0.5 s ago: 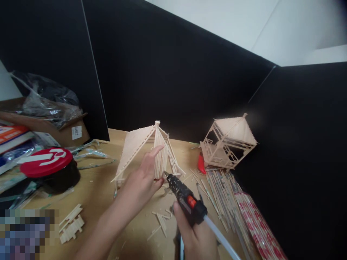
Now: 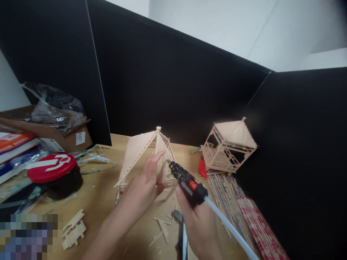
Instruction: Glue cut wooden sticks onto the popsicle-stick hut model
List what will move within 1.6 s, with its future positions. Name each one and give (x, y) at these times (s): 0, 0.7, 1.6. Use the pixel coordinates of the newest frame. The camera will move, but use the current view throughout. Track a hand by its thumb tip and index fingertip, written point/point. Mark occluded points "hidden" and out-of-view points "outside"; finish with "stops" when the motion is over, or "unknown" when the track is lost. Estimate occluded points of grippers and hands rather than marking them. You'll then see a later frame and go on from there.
black hot glue gun: (188, 184) (188, 207) (188, 211)
right hand: (181, 186)/(175, 186) (179, 211)/(175, 217) (179, 213)/(175, 220)

